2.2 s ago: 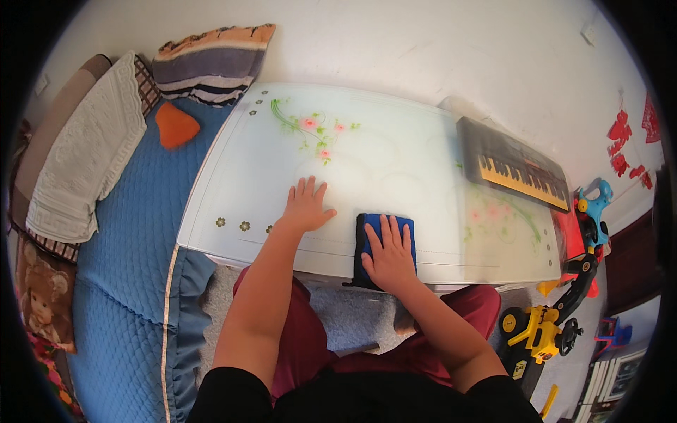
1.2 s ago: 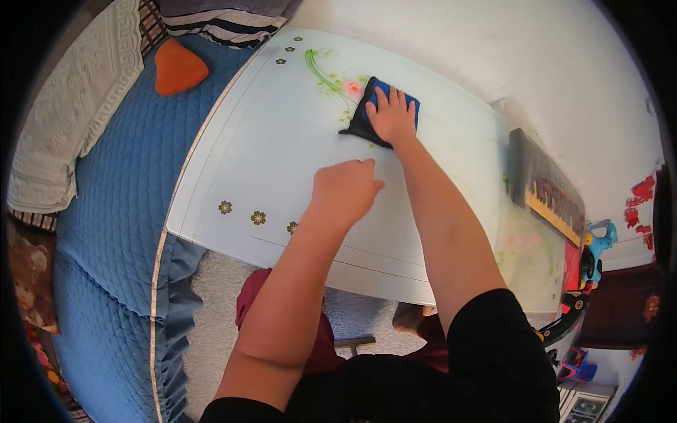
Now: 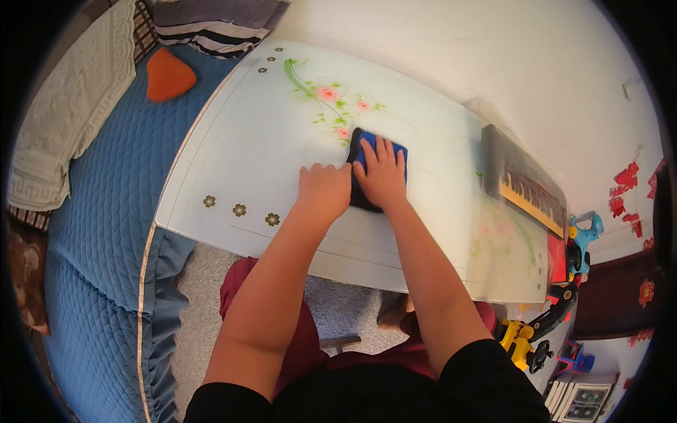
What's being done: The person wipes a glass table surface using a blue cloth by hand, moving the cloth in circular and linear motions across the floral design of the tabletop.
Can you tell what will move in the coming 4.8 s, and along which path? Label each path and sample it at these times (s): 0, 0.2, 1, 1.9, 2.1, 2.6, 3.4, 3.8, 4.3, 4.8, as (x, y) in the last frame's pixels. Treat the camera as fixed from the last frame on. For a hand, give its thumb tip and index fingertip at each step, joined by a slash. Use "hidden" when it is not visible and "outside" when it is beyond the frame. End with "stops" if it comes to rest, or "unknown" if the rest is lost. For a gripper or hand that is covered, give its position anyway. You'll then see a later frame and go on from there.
blue and black cleaning cloth: (378, 169) (375, 138) (383, 168) (404, 189) (409, 156) (415, 134) (416, 256) (431, 207) (446, 152) (447, 166)
left hand: (344, 190)/(342, 172) (349, 199)/(346, 180) (351, 192)/(340, 179) (352, 202)/(339, 182) (358, 199)/(345, 177) (362, 205)/(348, 177) (357, 205)/(345, 173) (356, 207)/(344, 175) stops
right hand: (356, 164)/(366, 139) (358, 129)/(369, 110) (364, 163)/(374, 140) (388, 184)/(399, 159) (396, 147)/(408, 130) (404, 124)/(414, 112) (400, 252)/(418, 227) (419, 198)/(434, 178) (437, 140)/(449, 131) (439, 156)/(451, 145)

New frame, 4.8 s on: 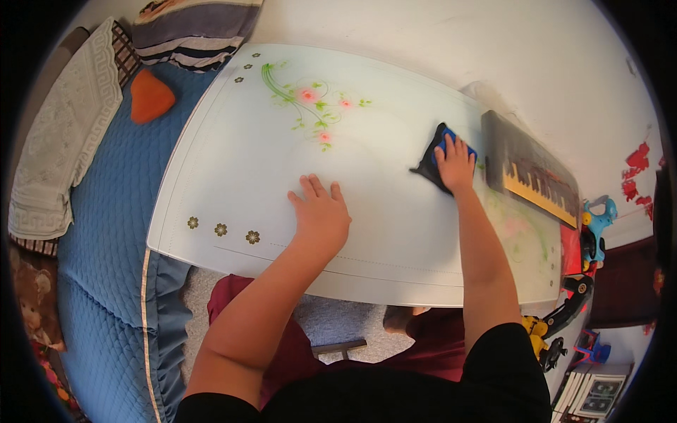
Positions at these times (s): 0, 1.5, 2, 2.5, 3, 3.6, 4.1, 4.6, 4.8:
blue and black cleaning cloth: (446, 159) (450, 156) (448, 156) (413, 244) (397, 216) (389, 117) (391, 152) (382, 258) (375, 245)
right hand: (436, 149)/(449, 135) (439, 144)/(453, 132) (437, 144)/(451, 134) (395, 240)/(409, 211) (377, 213)/(389, 183) (373, 108)/(387, 93) (374, 146)/(387, 124) (361, 258)/(370, 224) (354, 246)/(361, 211)

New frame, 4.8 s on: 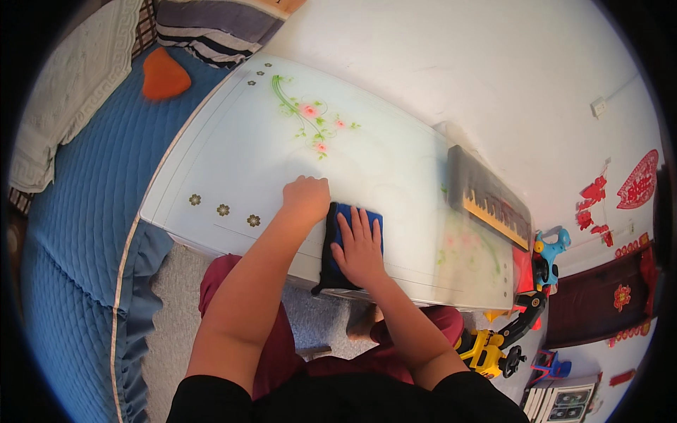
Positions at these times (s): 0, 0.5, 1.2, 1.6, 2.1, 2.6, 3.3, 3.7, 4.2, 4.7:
blue and black cleaning cloth: (352, 245) (336, 151) (343, 170) (339, 252) (322, 202) (308, 132) (403, 235) (395, 247) (416, 199) (414, 192)
left hand: (322, 197)/(319, 189) (319, 189)/(310, 181) (316, 173)/(308, 173) (314, 177)/(309, 171) (311, 179)/(307, 169) (317, 169)/(311, 146) (331, 190)/(328, 179) (321, 227)/(317, 193) (341, 236)/(336, 200) (341, 237)/(341, 201)
right hand: (334, 246)/(343, 215) (319, 145)/(331, 126) (324, 168)/(333, 146) (322, 254)/(327, 221) (296, 200)/(303, 169) (292, 128)/(302, 110) (393, 228)/(406, 209) (382, 239)/(398, 219) (407, 189)/(419, 177) (406, 182)/(417, 170)

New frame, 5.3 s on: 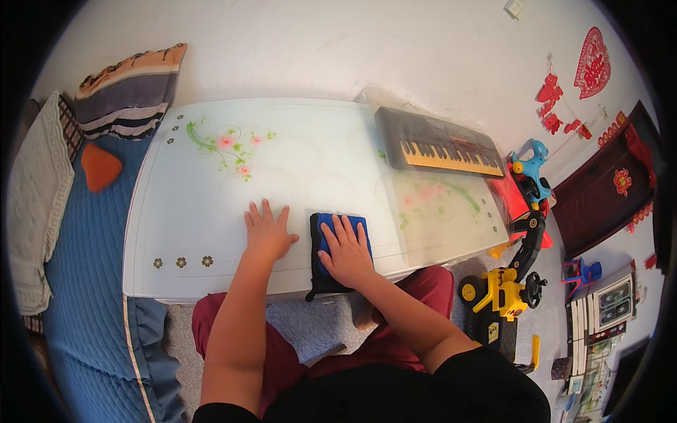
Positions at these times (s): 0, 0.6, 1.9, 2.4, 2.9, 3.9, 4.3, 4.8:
blue and black cleaning cloth: (341, 252) (323, 173) (329, 250) (310, 189) (297, 144) (311, 250) (287, 190) (262, 147)
left hand: (295, 237)/(284, 207) (297, 242)/(284, 210) (287, 234)/(280, 211) (286, 225)/(287, 197) (298, 236)/(292, 211) (274, 215)/(267, 205) (275, 202)/(264, 184) (268, 191)/(253, 176)
right hand: (322, 252)/(326, 223) (306, 170)/(314, 151) (312, 252)/(313, 222) (290, 189)/(295, 166) (282, 139)/(291, 124) (295, 253)/(292, 224) (268, 200)/(265, 172) (247, 145)/(254, 128)

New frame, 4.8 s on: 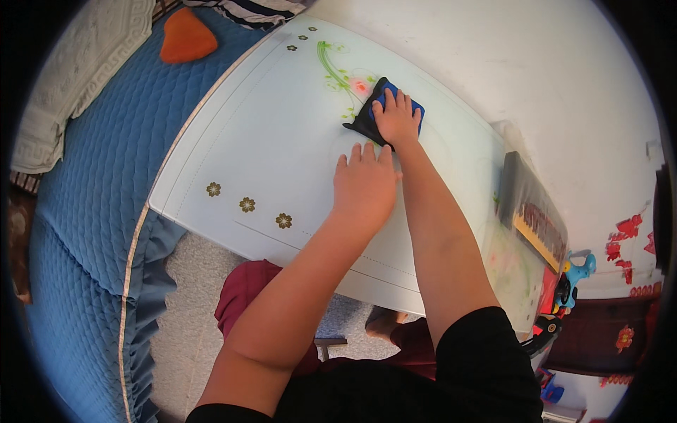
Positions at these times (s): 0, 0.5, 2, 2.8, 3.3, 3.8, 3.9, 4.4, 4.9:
blue and black cleaning cloth: (388, 114) (396, 196) (238, 156) (404, 268) (440, 199) (456, 166) (454, 173) (434, 264) (439, 238)
left hand: (390, 174)/(381, 147) (397, 178)/(389, 152) (269, 156)/(258, 124) (410, 241)/(419, 214) (399, 255)/(406, 224) (390, 266)/(399, 237) (394, 257)/(399, 233) (390, 251)/(395, 229) (385, 260)/(394, 231)
right hand: (376, 102)/(390, 89) (369, 190)/(383, 161) (428, 241)/(445, 228) (392, 251)/(418, 229) (425, 181)/(439, 165) (448, 148)/(465, 144) (446, 156)/(462, 151) (419, 253)/(443, 234) (428, 222)/(448, 208)

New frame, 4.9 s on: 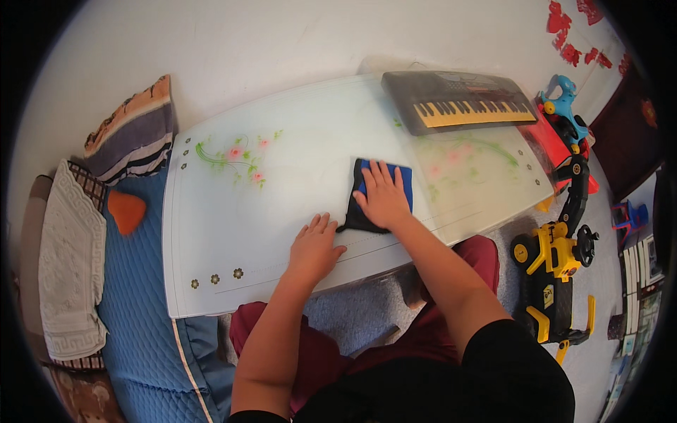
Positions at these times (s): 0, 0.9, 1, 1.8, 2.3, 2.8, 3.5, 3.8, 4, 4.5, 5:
blue and black cleaning cloth: (380, 196) (364, 128) (364, 135) (363, 236) (323, 166) (330, 178) (339, 233) (311, 185) (297, 167) (330, 204) (367, 224)
left hand: (341, 249)/(332, 222) (351, 252)/(338, 226) (347, 245)/(336, 226) (319, 225)/(317, 214) (320, 225)/(308, 205) (305, 216)/(289, 199) (305, 216)/(297, 198) (307, 211)/(296, 187) (303, 211)/(291, 187) (298, 210)/(284, 191) (314, 231)/(301, 213)
right hand: (358, 193)/(368, 168) (343, 122)/(355, 107) (343, 130)/(355, 114) (338, 247)/(334, 213) (300, 172)/(303, 147) (307, 187)/(309, 160) (317, 245)/(311, 211) (294, 196)/(285, 170) (273, 176)/(278, 151) (309, 214)/(304, 186) (345, 233)/(341, 202)

